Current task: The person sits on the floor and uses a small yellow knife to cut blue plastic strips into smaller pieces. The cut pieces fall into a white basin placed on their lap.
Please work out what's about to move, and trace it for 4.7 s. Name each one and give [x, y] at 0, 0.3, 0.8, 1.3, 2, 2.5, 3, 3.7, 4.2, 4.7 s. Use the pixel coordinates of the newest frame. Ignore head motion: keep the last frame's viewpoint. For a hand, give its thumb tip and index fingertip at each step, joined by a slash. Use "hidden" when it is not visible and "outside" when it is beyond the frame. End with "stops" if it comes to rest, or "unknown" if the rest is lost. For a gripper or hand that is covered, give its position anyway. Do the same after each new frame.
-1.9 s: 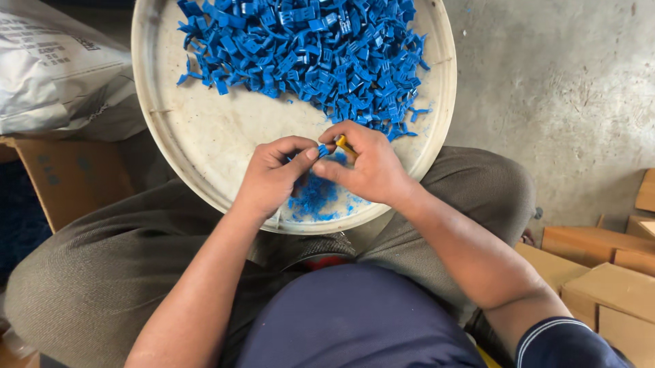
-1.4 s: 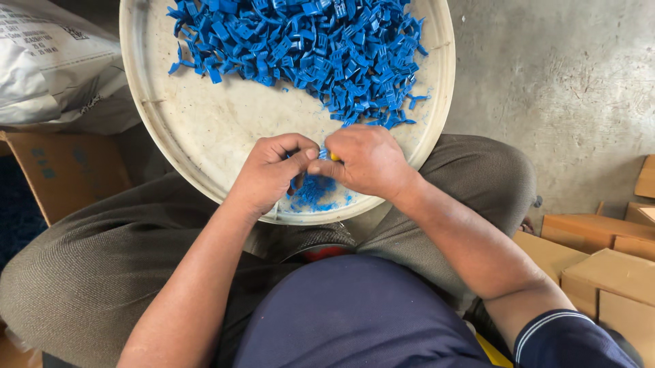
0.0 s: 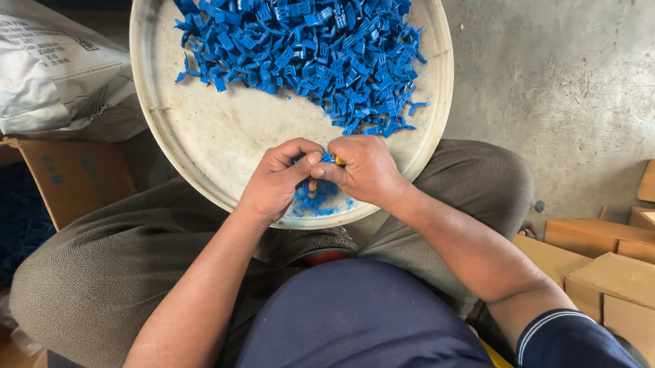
small yellow knife: [339, 160] [342, 159] [354, 136] [333, 151] [371, 139] [400, 134] [402, 133] [351, 145] [338, 157] [339, 164]
blue plastic piece: [326, 158] [324, 153] [319, 153] [323, 151] [318, 143] [320, 144] [316, 142] [319, 149] [330, 163] [326, 158]
left hand: [316, 155]/[323, 160] [313, 153]/[320, 158] [308, 148]/[317, 143] [315, 154]/[319, 147] [313, 151]/[314, 143] [313, 151]/[313, 143] [312, 149]/[314, 141] [319, 158]/[322, 146] [321, 166]/[329, 165] [314, 156]/[320, 155]
right hand: [311, 172]/[349, 164] [311, 167]/[346, 162] [327, 142]/[329, 133] [308, 178]/[335, 155] [314, 171]/[335, 143] [319, 171]/[338, 152] [316, 170]/[345, 155] [325, 151]/[329, 146] [313, 182]/[345, 162] [310, 179]/[343, 167]

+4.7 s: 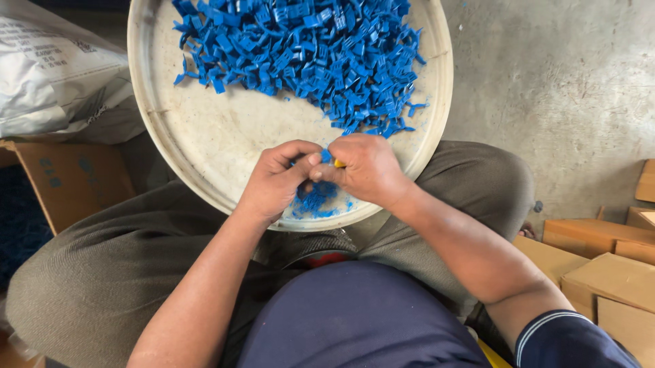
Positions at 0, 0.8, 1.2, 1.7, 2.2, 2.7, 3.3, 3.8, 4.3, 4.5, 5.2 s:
small yellow knife: [339, 163] [356, 116] [351, 130] [338, 161] [344, 139] [335, 153] [337, 161] [340, 150] [338, 149] [336, 156] [340, 155]
blue plastic piece: [325, 156] [273, 153] hidden hidden hidden hidden hidden hidden hidden hidden hidden
blue plastic piece: hidden [341, 120] [334, 136] [317, 144] [325, 150] [327, 158] [325, 153] [316, 143] [327, 158] stops
left hand: [314, 155]/[319, 154] [274, 127]/[278, 127] [291, 137]/[291, 132] [314, 148]/[324, 147] [312, 152]/[321, 149] [318, 158]/[326, 161] [314, 156]/[321, 157] [309, 146]/[315, 139] [316, 156]/[321, 161] stops
right hand: [309, 178]/[343, 166] [342, 127]/[360, 115] [338, 139]/[351, 132] [319, 165]/[324, 155] [318, 169]/[329, 136] [311, 175]/[335, 155] [311, 168]/[340, 160] [318, 161]/[326, 162] [315, 178]/[335, 150] [313, 181]/[342, 157] [314, 174]/[343, 158]

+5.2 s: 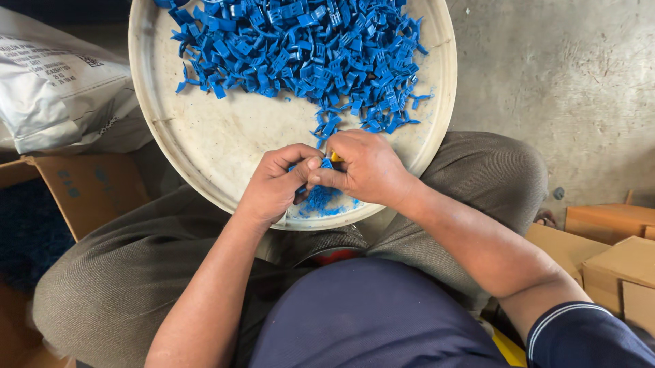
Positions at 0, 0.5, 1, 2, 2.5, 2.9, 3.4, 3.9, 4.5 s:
small yellow knife: [336, 157] [338, 163] [341, 153] [328, 151] [329, 163] [363, 139] [363, 141] [397, 131] [335, 155]
blue plastic piece: [326, 164] [326, 163] [316, 153] [317, 152] [318, 153] [315, 146] [316, 148] [316, 148] [311, 149]
left hand: [315, 161]/[322, 165] [316, 160]/[323, 165] [307, 152]/[314, 157] [309, 154]/[313, 144] [311, 155]/[313, 146] [308, 151]/[309, 142] [310, 151]/[310, 144] [310, 153]/[311, 147] [304, 148]/[307, 145]
right hand: [310, 179]/[339, 161] [311, 181]/[341, 165] [320, 160]/[328, 154] [305, 179]/[331, 153] [307, 180]/[337, 165] [310, 172]/[327, 137] [313, 173]/[334, 149] [316, 174]/[338, 156] [313, 170]/[320, 144]

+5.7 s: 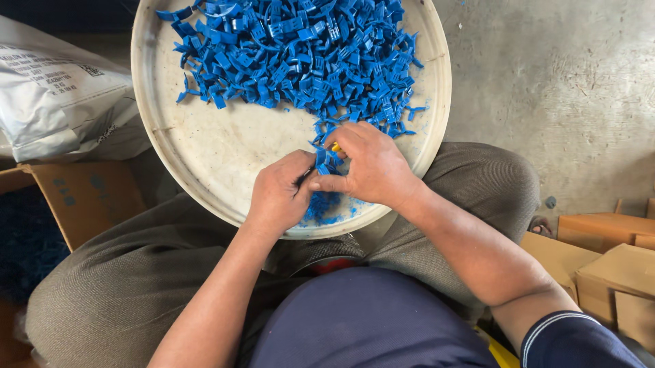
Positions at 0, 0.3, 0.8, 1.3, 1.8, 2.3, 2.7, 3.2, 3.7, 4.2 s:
small yellow knife: [336, 147] [336, 147] [336, 152] [335, 149] [335, 155] [336, 152] [332, 160] [332, 163] [335, 169] [338, 161]
right hand: [312, 189]/[331, 149] [311, 188]/[333, 146] [311, 189]/[338, 154] [310, 189]/[336, 150] [310, 189]/[338, 156] [309, 187]/[340, 154] [307, 186]/[333, 158] [309, 187]/[335, 162] [319, 183]/[336, 172] [313, 184]/[343, 168]

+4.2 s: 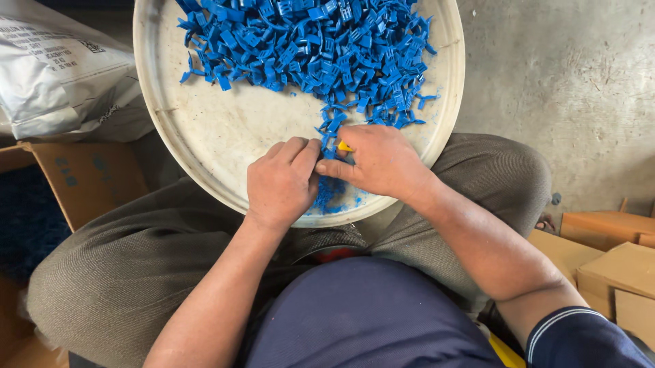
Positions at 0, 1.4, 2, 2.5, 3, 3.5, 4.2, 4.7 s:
small yellow knife: [345, 147] [339, 154] [344, 146] [341, 149] [354, 133] [350, 139] [346, 145] [344, 146]
blue plastic piece: [327, 150] [327, 148] [323, 149] [317, 144] stops
left hand: [313, 164]/[317, 142] [314, 162]/[317, 144] [312, 162]/[312, 140] [319, 158]/[312, 147] [320, 157]/[312, 157] [318, 155]/[312, 158] [312, 162]/[302, 163] [309, 168]/[303, 169]
right hand: [318, 170]/[350, 154] [320, 166]/[338, 155] [319, 172]/[341, 149] [320, 156]/[326, 143] [333, 136]/[336, 147] [328, 143]/[331, 143] [324, 152]/[319, 137] [325, 150]/[322, 141]

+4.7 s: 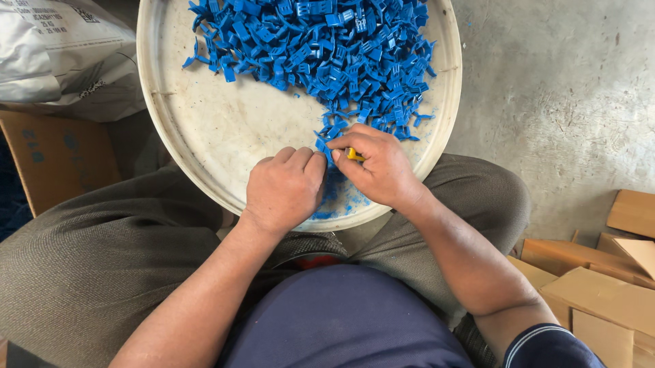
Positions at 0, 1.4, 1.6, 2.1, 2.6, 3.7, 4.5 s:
small yellow knife: [354, 154] [370, 152] [374, 139] [371, 163] [378, 195] [352, 225] [348, 229]
blue plastic piece: [325, 149] [331, 144] [294, 161] hidden hidden hidden hidden
blue plastic piece: hidden hidden hidden [331, 149] [341, 181] [339, 231] [340, 233]
left hand: [317, 172]/[313, 171] [295, 127]/[304, 135] [286, 126]/[296, 129] [305, 143]/[301, 137] [339, 188]/[341, 177] [330, 228]/[337, 227] [330, 231]/[339, 232]
right hand: [336, 156]/[333, 147] [339, 155]/[340, 139] [345, 146]/[343, 124] [337, 168]/[344, 162] [346, 190]/[347, 181] [325, 252]/[348, 227] [321, 252]/[351, 230]

